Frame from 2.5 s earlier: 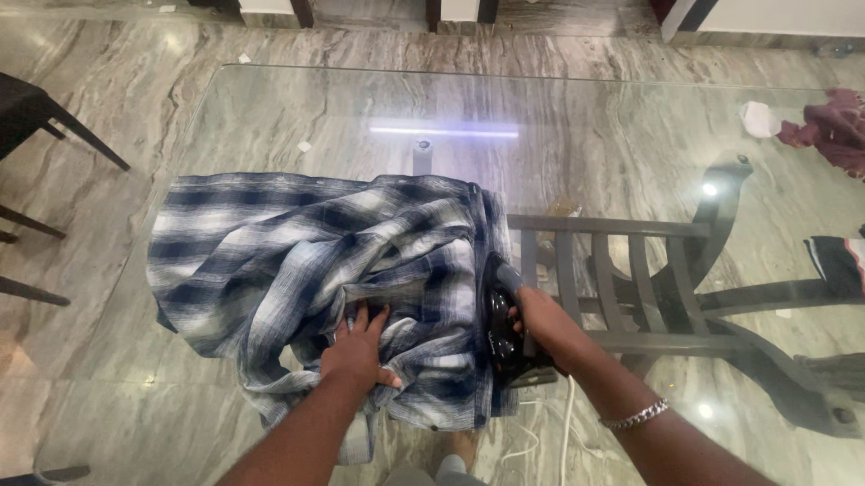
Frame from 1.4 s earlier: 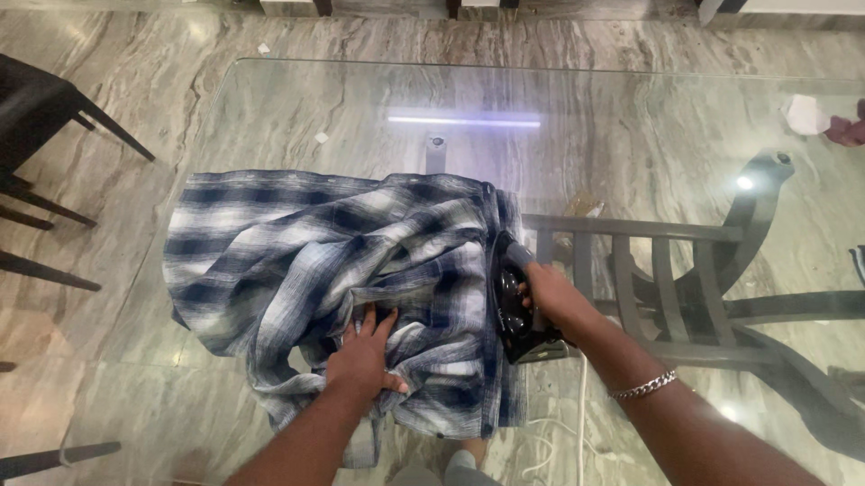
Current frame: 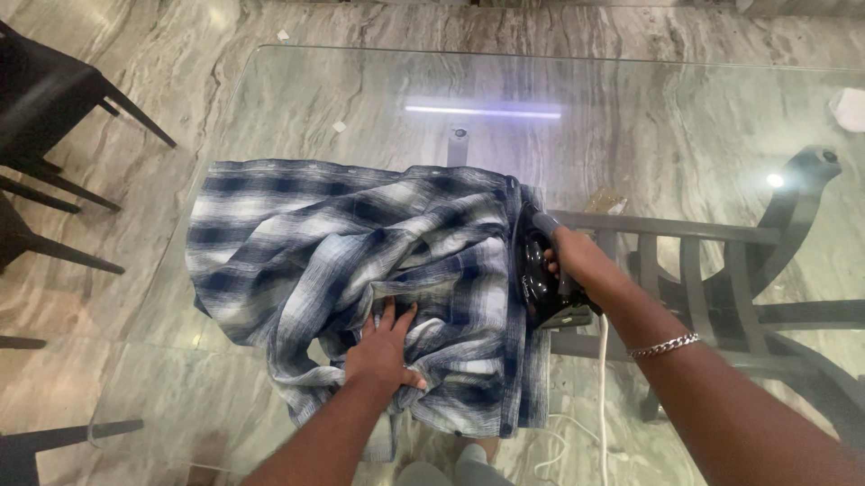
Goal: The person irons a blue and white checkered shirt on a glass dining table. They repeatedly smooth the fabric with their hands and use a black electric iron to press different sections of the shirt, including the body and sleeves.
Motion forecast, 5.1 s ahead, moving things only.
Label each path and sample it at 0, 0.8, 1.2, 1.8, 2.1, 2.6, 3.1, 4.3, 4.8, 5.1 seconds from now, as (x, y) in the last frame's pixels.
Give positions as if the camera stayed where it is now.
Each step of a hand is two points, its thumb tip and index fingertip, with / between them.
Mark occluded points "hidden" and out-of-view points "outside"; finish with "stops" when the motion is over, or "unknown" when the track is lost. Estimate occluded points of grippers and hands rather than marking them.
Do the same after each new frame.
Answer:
blue and white checkered shirt: (370, 283) (364, 286) (360, 285) (349, 283) (347, 282) (346, 276) (347, 279) (348, 282) stops
black electric iron: (549, 273) (552, 304) (549, 281) (552, 375) (551, 364) (549, 422) (550, 433) (548, 419) (544, 415) (538, 362)
right hand: (559, 232)/(548, 258) (561, 266)/(551, 287) (560, 242)/(549, 265) (567, 339)/(556, 352) (564, 319)/(551, 337) (568, 391)/(555, 401) (569, 401)/(554, 412) (565, 386)/(551, 396) (561, 382)/(548, 397) (552, 322)/(542, 339)

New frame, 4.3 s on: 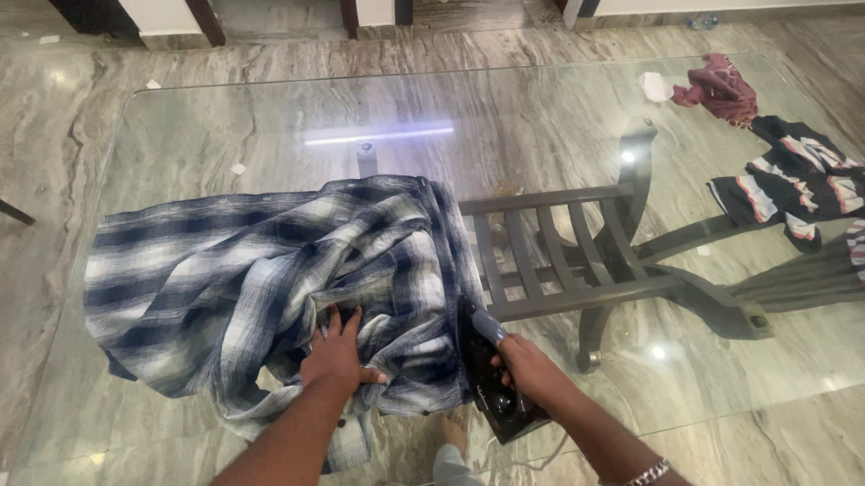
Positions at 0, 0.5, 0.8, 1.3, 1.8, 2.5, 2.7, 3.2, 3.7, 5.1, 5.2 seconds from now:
blue and white checkered shirt: (289, 297) (288, 300) (285, 303) (295, 303) (301, 303) (308, 299) (312, 297) (314, 293) (319, 294) (297, 295) (296, 296)
black electric iron: (497, 373) (493, 370) (479, 329) (485, 339) (473, 287) (475, 277) (473, 256) (474, 266) (456, 219) (503, 385) (511, 402)
right hand: (504, 340)/(496, 354) (500, 336)/(494, 354) (482, 291)/(478, 310) (487, 302)/(487, 320) (475, 251)/(474, 274) (473, 241)/(476, 260) (468, 221)/(470, 244) (473, 230)/(473, 222) (451, 178)/(455, 175) (510, 358)/(508, 340) (518, 373)/(516, 355)

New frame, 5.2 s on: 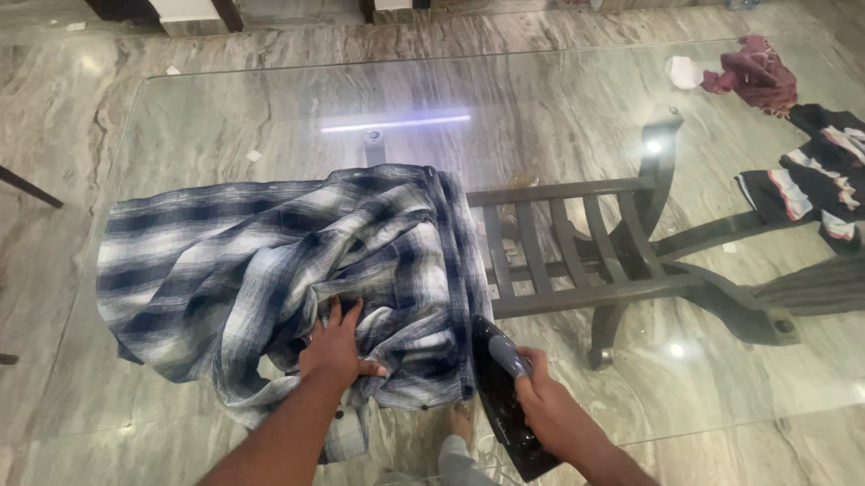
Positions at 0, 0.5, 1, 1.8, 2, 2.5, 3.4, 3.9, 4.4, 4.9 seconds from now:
blue and white checkered shirt: (297, 285) (301, 284) (312, 279) (321, 282) (322, 279) (321, 269) (308, 248) (334, 253) (355, 255) (351, 268)
black electric iron: (512, 400) (636, 394) (715, 289) (706, 294) (706, 295) (711, 308) stops
left hand: (384, 377)/(358, 298) (384, 376)/(359, 302) (397, 357)/(381, 310) (396, 348)/(384, 306) (397, 330)/(386, 294) (367, 229)/(366, 219) (363, 233)/(356, 213) (388, 245)/(367, 234) (378, 208)/(369, 202) (298, 157)/(292, 163)
right hand: (520, 371)/(519, 351) (635, 379)/(655, 375) (731, 303)/(741, 297) (702, 308)/(707, 299) (696, 313)/(704, 307) (599, 334)/(627, 340) (510, 306)/(521, 298) (535, 248)/(555, 249) (488, 316)/(507, 304) (552, 263)/(559, 260)

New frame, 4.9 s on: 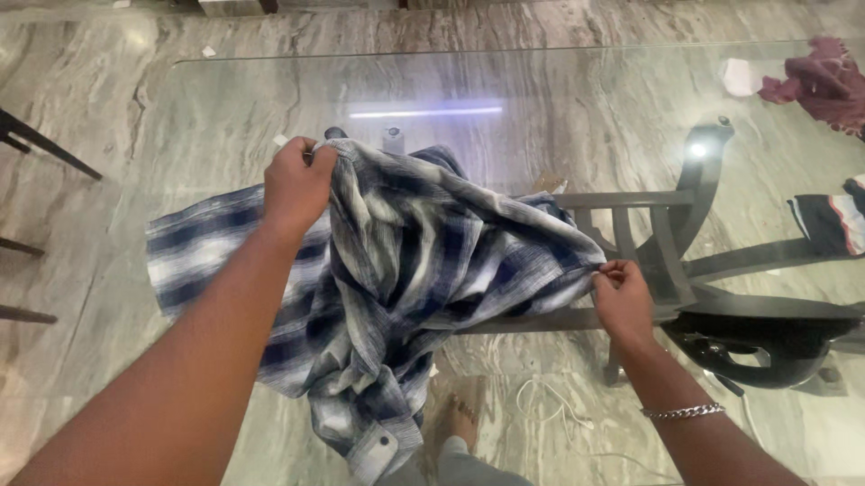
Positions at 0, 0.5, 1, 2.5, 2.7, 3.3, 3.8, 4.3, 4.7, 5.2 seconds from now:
blue and white checkered shirt: (378, 270) (373, 298) (374, 327) (394, 374) (399, 370) (393, 383) (397, 392) (404, 369) (409, 371) (399, 372)
left hand: (328, 148)/(321, 153) (318, 222)/(310, 229) (274, 303)/(266, 291) (216, 305)/(201, 272) (266, 328)/(269, 308) (318, 366)/(306, 338) (303, 334)/(302, 318) (297, 320)/(297, 305) (272, 308)/(266, 288) (250, 303)/(246, 284)
right hand: (597, 276)/(604, 272) (538, 273)/(566, 264) (556, 278)/(572, 269) (605, 323)/(621, 314) (608, 340)/(624, 334) (602, 406)/(621, 390) (599, 422)/(638, 431) (543, 424)/(571, 393) (562, 430)/(572, 415) (596, 367)/(583, 345)

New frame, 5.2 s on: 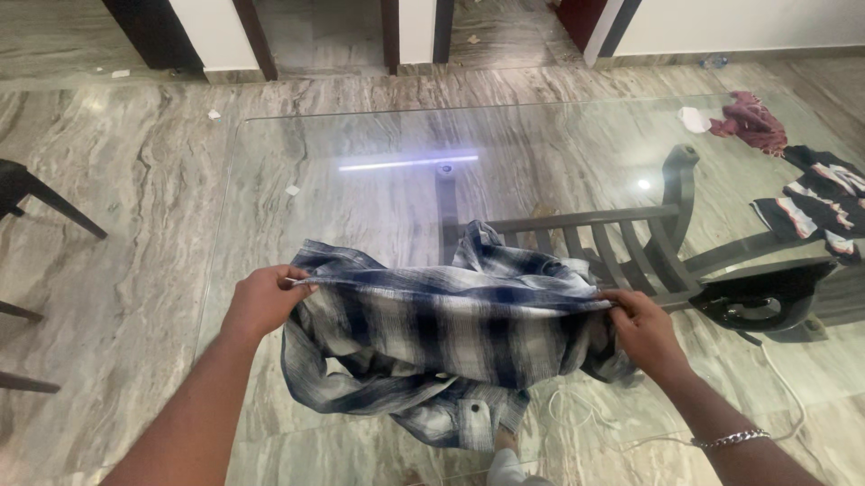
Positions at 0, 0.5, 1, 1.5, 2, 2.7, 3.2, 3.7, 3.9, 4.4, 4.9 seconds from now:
blue and white checkered shirt: (453, 335) (459, 335) (473, 286) (226, 255) outside (332, 353) (357, 337) (371, 326) (379, 315) (400, 297) (410, 299)
left hand: (313, 289)/(303, 276) (320, 304)/(308, 293) (306, 234)/(290, 230) outside outside (481, 361)/(472, 362) (546, 395)/(539, 384) (494, 309)/(493, 300) (463, 271)/(463, 264) (461, 241)/(472, 235) (439, 255)/(448, 247)
right hand: (612, 307)/(598, 293) (616, 294)/(621, 289) (713, 122)/(703, 112) (395, 125)/(396, 115) (365, 83)/(362, 80) (483, 332)/(504, 364) (545, 371)/(539, 390) (558, 395)/(553, 401) (567, 394)/(566, 402) (573, 382)/(569, 387) (570, 383)/(568, 388)

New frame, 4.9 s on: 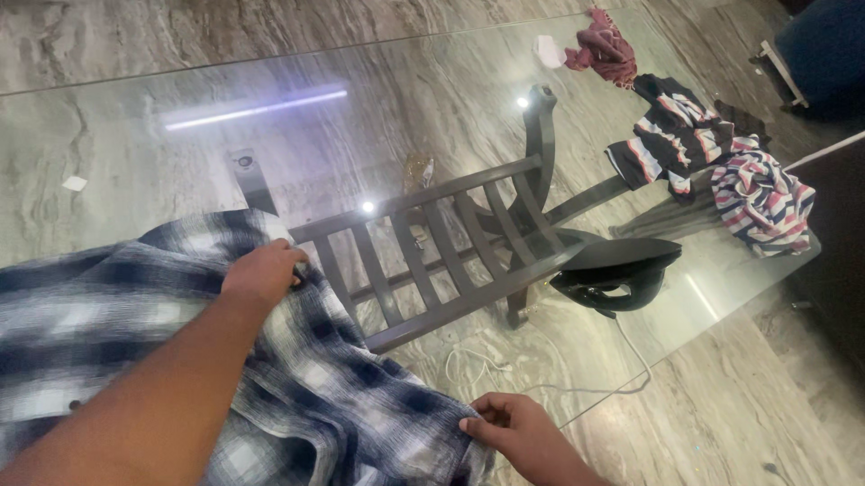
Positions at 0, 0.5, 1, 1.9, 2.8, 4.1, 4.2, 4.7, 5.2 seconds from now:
blue and white checkered shirt: (250, 364) (217, 387) (173, 441) (99, 390) hidden (282, 300) (298, 294) (328, 273) (275, 296)
left hand: (291, 279)/(302, 263) (278, 263)/(283, 253) (192, 279)/(192, 271) outside unknown
right hand: (465, 428)/(465, 426) (456, 442)/(462, 431) (446, 470)/(454, 470) (210, 52)/outside unknown

